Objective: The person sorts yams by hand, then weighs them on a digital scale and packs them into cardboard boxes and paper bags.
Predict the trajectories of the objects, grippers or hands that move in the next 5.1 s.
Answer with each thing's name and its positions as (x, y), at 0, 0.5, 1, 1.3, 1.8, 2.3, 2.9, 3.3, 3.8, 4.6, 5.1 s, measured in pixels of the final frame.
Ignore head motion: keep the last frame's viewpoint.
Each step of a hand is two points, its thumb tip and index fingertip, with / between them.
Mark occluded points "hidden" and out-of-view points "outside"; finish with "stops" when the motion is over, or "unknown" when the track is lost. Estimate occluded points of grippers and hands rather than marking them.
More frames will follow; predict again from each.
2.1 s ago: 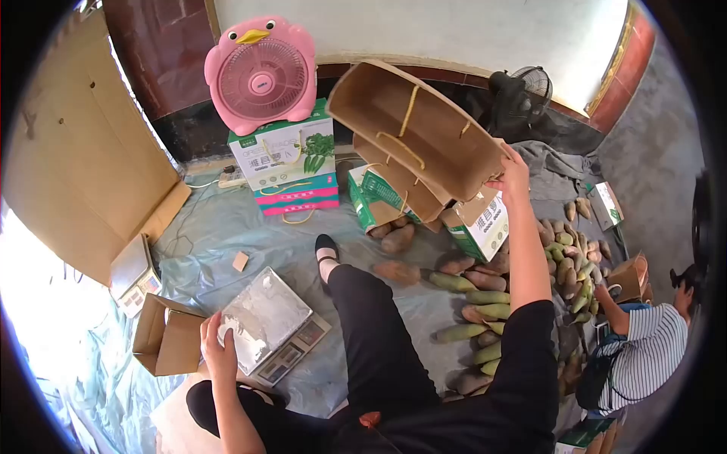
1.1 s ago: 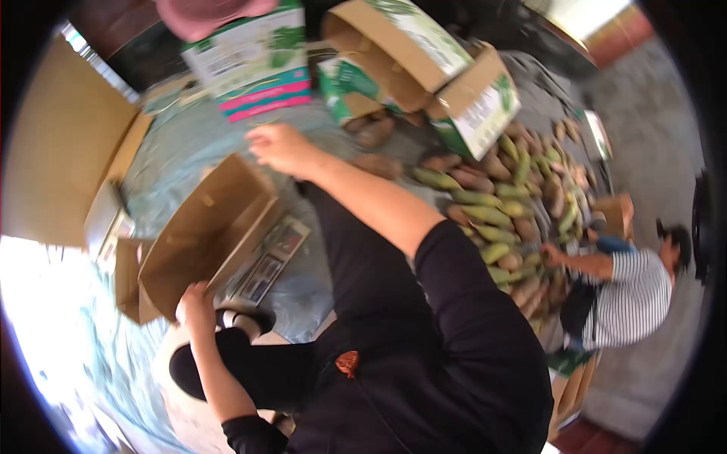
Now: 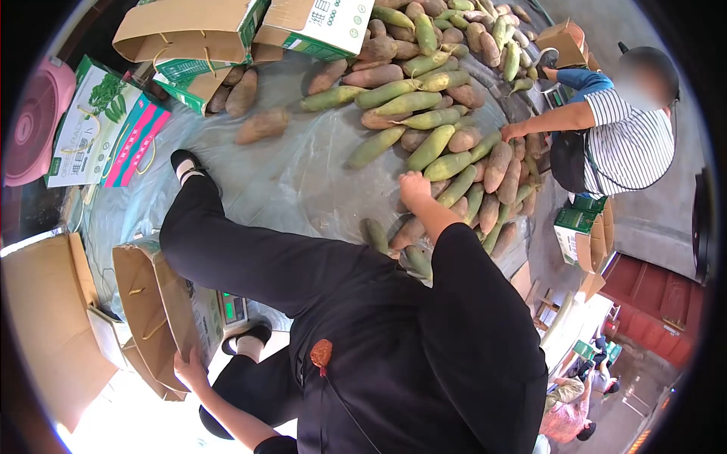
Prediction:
long green radish: (448, 166) (452, 163) (447, 168) (431, 168) (110, 217) (160, 342) hidden hidden hidden hidden hidden
green radish with thin root: (432, 118) (432, 118) (432, 118) (432, 118) (432, 118) (432, 118) (432, 118) (432, 118) (431, 119) (440, 119) (163, 178)
right hand: (405, 188)/(403, 185) (427, 186)/(426, 183) (430, 176)/(429, 174) (427, 163)/(426, 144) (126, 192)/(108, 152) (164, 331)/(152, 323) (195, 184)/(190, 176) (388, 150)/(392, 142) (387, 128)/(390, 117) (417, 113)/(417, 112) (150, 152)/(151, 159)

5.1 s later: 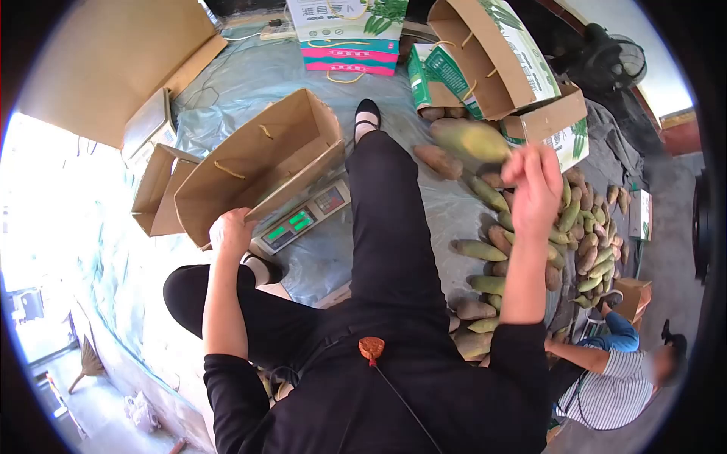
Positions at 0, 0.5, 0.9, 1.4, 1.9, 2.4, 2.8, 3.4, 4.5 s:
cardboard box with yellow rope handles: (261, 167) (253, 178) (256, 179) (263, 175) (265, 175) (268, 172) (260, 165) (244, 181) (263, 174)
green radish with thin root: (468, 141) (306, 155) hidden hidden hidden hidden (292, 166) (292, 166) hidden
pale green radish: (484, 325) (484, 325) (484, 325) (484, 325) (496, 321) (498, 321) (506, 285) (289, 128) hidden
right hand: (532, 151)/(522, 149) (287, 83)/(285, 92) (285, 152)/(282, 151) (464, 269)/(462, 270) (475, 327)/(475, 322) (479, 324)/(480, 319) (514, 285)/(524, 274) (317, 125)/(324, 112) (507, 287)/(507, 294)

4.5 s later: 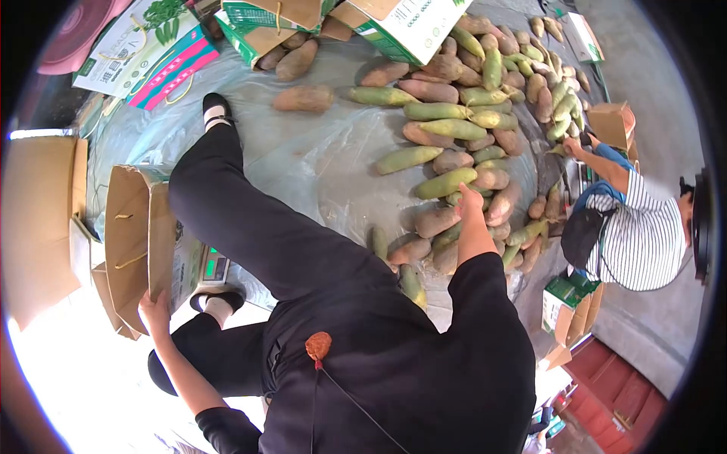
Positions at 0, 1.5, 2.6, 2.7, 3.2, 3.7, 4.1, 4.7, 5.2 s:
cardboard box with yellow rope handles: (145, 250) (124, 280) (149, 253) (148, 253) (146, 247) (125, 256) (118, 276) (111, 283) (125, 268)
plump yellow-green radish: (445, 183) (86, 236) hidden hidden hidden hidden (154, 234) stops
plump brown sweet potato: (448, 258) (448, 258) (448, 258) (455, 256) (459, 247) (449, 225) (379, 112) (137, 248) (158, 260)
right hand: (458, 182)/(464, 188) (100, 254)/(76, 227) (466, 239)/(470, 239) (466, 240)/(470, 239) (443, 247)/(464, 253) (433, 234)/(453, 234) (362, 149)/(385, 108) (97, 281)/(116, 244) (109, 265)/(105, 243)

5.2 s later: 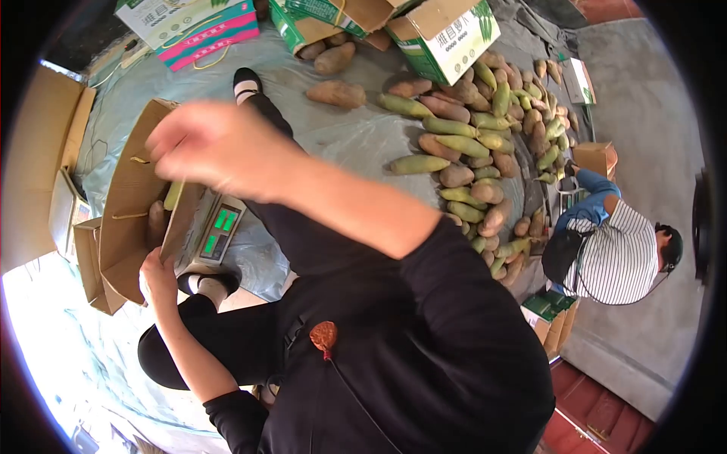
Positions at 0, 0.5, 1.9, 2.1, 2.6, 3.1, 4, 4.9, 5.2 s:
small green radish: (387, 239) (387, 239) (394, 207) (394, 163) (190, 61) (154, 232) stops
left hand: (170, 260)/(165, 252) (169, 252)/(158, 240) (165, 265)/(152, 253) (160, 271)/(151, 261) (141, 279)/(141, 274) (131, 285)/(131, 279) (131, 270)/(129, 263) (137, 259)/(136, 255) (135, 259)/(135, 254)
right hand: (166, 170)/(163, 146) (425, 203)/(426, 201) (387, 215)/(397, 204) (390, 160)/(400, 147) (129, 106)/(123, 55) (125, 173)/(116, 148) (403, 215)/(406, 210) (417, 244)/(417, 251) (418, 253)/(425, 243)

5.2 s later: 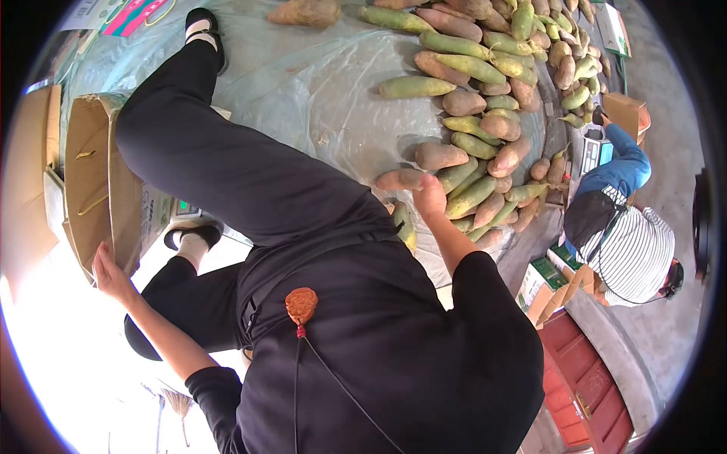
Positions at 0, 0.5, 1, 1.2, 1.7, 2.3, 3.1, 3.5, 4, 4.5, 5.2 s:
reddish sweet potato: (402, 180) (387, 127) (358, 42) outside (102, 134) hidden hidden hidden hidden hidden hidden
green radish with yellow tip: (404, 226) hidden hidden hidden hidden hidden (400, 234) (395, 208) (406, 120) stops
right hand: (413, 192)/(422, 180) (394, 192)/(395, 177) (324, 70)/(336, 34) (133, 59)/(122, 9) (61, 165)/(37, 161) (407, 149)/(409, 138) (396, 215)/(406, 202) (390, 192)/(397, 181) (440, 129)/(455, 127) (398, 126)/(403, 123) (451, 81)/(450, 72)

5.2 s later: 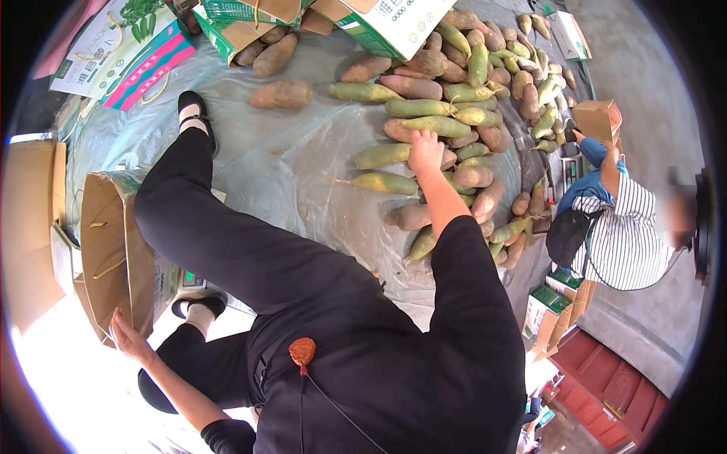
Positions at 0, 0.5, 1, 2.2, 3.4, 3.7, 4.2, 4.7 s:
tapered light green radish: (436, 126) (445, 132) (416, 154) (357, 164) (374, 177) (367, 180) stops
left hand: (116, 317)/(116, 310) (117, 317)/(117, 310) (116, 313)/(115, 306) (108, 337)/(106, 326) (119, 329)/(115, 321) stops
right hand: (416, 146)/(414, 137) (411, 131)/(408, 124) (390, 165)/(383, 157) (361, 151)/(374, 144) (396, 174)/(404, 172) (370, 194)/(370, 201) (354, 204)/(352, 198) (348, 219)/(346, 212)

